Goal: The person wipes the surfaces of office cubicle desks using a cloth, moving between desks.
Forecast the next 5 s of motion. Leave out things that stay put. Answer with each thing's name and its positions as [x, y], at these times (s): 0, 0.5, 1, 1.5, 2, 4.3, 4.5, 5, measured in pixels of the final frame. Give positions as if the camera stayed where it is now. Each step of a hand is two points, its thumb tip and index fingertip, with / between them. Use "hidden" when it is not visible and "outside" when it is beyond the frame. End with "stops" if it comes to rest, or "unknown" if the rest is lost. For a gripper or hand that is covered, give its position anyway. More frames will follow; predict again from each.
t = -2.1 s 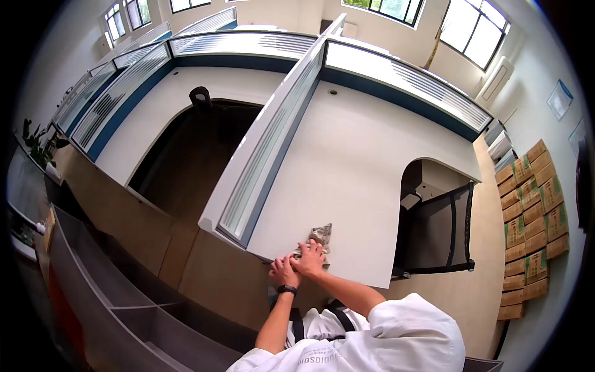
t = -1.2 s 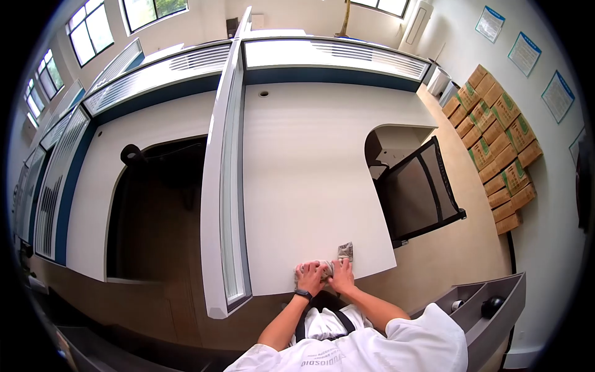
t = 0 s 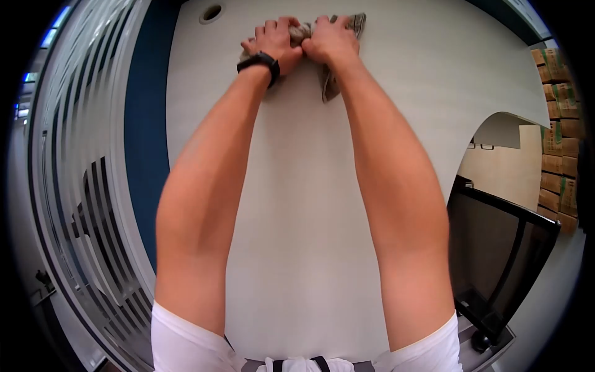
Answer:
gray-beige cleaning cloth: [303, 37] [296, 82] [274, 312] [280, 342] [277, 347] [228, 87] [224, 128] [260, 316]
left hand: [299, 47]/[291, 24] [292, 97]/[283, 71] [264, 313]/[264, 305] [275, 343]/[275, 342] [269, 349]/[272, 349] [198, 76]/[197, 57] [207, 130]/[207, 107] [252, 317]/[247, 309]
right hand: [308, 43]/[325, 25] [301, 94]/[312, 69] [284, 329]/[285, 310] [288, 351]/[289, 343] [288, 354]/[289, 347] [215, 80]/[227, 52] [229, 137]/[232, 107] [273, 326]/[267, 313]

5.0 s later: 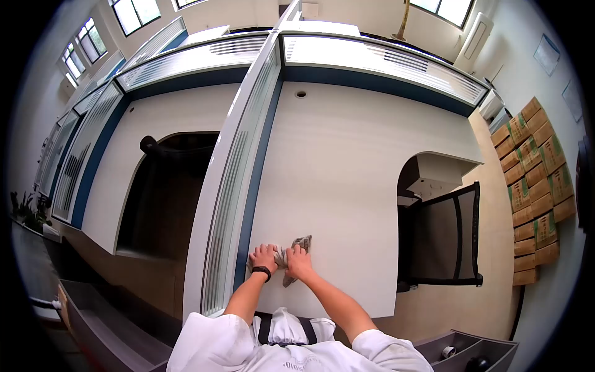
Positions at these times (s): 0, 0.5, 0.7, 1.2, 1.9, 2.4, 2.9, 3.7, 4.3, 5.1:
gray-beige cleaning cloth: [282, 257] [285, 301] [269, 306] [192, 324] [120, 262] [116, 237] [105, 228] [89, 208] [95, 217] [114, 225]
left hand: [272, 262]/[274, 249] [274, 309]/[276, 299] [260, 315]/[260, 305] [192, 332]/[188, 325] [122, 272]/[118, 267] [118, 245]/[115, 240] [104, 232]/[102, 229] [88, 211]/[86, 209] [102, 222]/[98, 220] [119, 235]/[107, 228]
right hand: [288, 270]/[290, 250] [291, 312]/[293, 297] [277, 316]/[277, 301] [200, 332]/[197, 318] [125, 269]/[123, 258] [123, 241]/[120, 230] [109, 228]/[107, 221] [92, 206]/[91, 202] [102, 214]/[99, 209] [123, 229]/[121, 219]

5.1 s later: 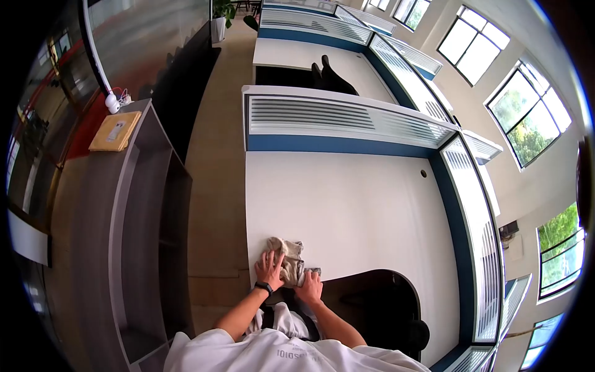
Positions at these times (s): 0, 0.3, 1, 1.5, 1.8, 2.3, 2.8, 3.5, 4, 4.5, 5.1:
gray-beige cleaning cloth: [291, 263] [314, 261] [333, 222] [334, 172] [334, 165] [335, 166] [365, 242] [366, 242] [375, 191] [369, 181] [376, 207]
left hand: [281, 280]/[282, 255] [307, 274]/[306, 257] [326, 228]/[326, 217] [332, 178]/[325, 168] [332, 170]/[323, 160] [331, 171]/[324, 160] [355, 244]/[360, 233] [359, 249]/[360, 239] [372, 198]/[368, 188] [370, 185]/[361, 176] [365, 209]/[369, 201]
right hand: [294, 287]/[305, 275] [320, 278]/[329, 264] [339, 233]/[344, 222] [343, 178]/[345, 170] [341, 169]/[344, 162] [341, 174]/[346, 166] [365, 254]/[374, 243] [369, 253]/[375, 243] [380, 201]/[385, 195] [373, 183]/[378, 178] [377, 219]/[385, 212]

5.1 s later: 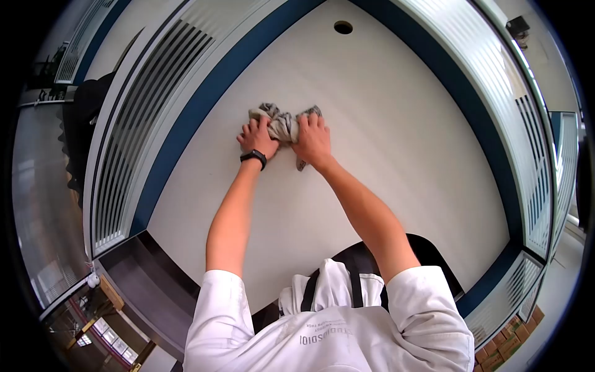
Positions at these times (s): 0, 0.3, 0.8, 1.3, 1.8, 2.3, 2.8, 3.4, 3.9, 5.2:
gray-beige cleaning cloth: [284, 126] [328, 179] [336, 199] [303, 130] [319, 24] [366, 60] [382, 209] [391, 177] [417, 69] [408, 208]
left hand: [274, 143]/[269, 125] [316, 190]/[318, 175] [330, 213]/[327, 202] [307, 145]/[294, 138] [322, 38]/[305, 23] [363, 83]/[358, 62] [369, 228]/[375, 212] [382, 191]/[384, 176] [405, 78]/[408, 64] [394, 214]/[405, 201]
right hand: [299, 145]/[302, 123] [339, 196]/[347, 178] [350, 209]/[353, 193] [324, 132]/[322, 115] [333, 16]/[328, 8] [386, 85]/[388, 66] [388, 229]/[397, 215] [396, 194]/[407, 181] [423, 87]/[436, 84] [405, 224]/[418, 218]

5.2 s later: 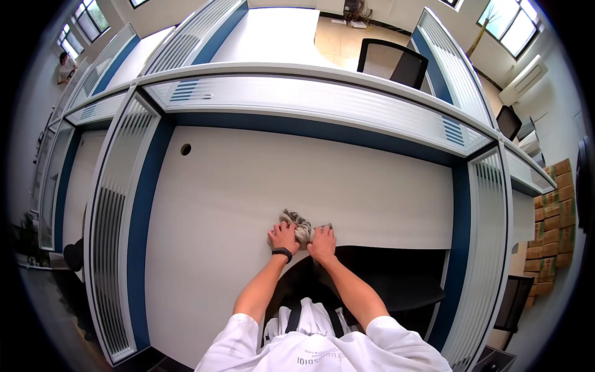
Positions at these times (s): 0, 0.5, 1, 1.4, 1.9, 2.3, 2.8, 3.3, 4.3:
gray-beige cleaning cloth: [302, 231] [300, 180] [311, 147] [339, 179] [352, 241] [370, 221] [380, 174] [380, 161] [430, 223]
left hand: [295, 243]/[294, 228] [294, 189]/[293, 175] [301, 153]/[299, 141] [328, 186]/[330, 172] [344, 252]/[344, 236] [363, 228]/[366, 216] [374, 181]/[372, 169] [374, 169]/[372, 155] [424, 231]/[427, 219]
right hand: [311, 244]/[318, 231] [311, 192]/[317, 181] [318, 156]/[324, 143] [345, 194]/[352, 180] [362, 253]/[368, 240] [379, 233]/[387, 223] [388, 183]/[393, 174] [390, 169]/[394, 157] [435, 233]/[442, 225]

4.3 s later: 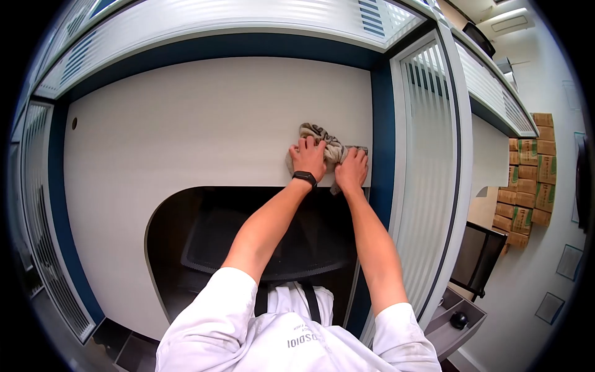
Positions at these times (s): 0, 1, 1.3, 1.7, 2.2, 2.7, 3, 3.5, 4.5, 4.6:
gray-beige cleaning cloth: [329, 151] [343, 114] [329, 205] [189, 371] [174, 371] [150, 344] [131, 343] [109, 327] [113, 334] [114, 332]
left hand: [319, 162]/[322, 145] [337, 131]/[336, 113] [323, 220]/[323, 200] outside outside [253, 365]/[256, 364] [233, 362]/[237, 361] [155, 362]/[155, 360] [106, 336]/[106, 335] [108, 337]/[109, 337]
right hand: [341, 165]/[350, 153] [352, 131]/[365, 117] [344, 213]/[353, 198] [215, 357]/[195, 352] outside/[164, 367] [165, 347]/[149, 346] [142, 346]/[127, 343] [118, 334]/[100, 319] [114, 336]/[112, 331] [115, 337]/[115, 332]

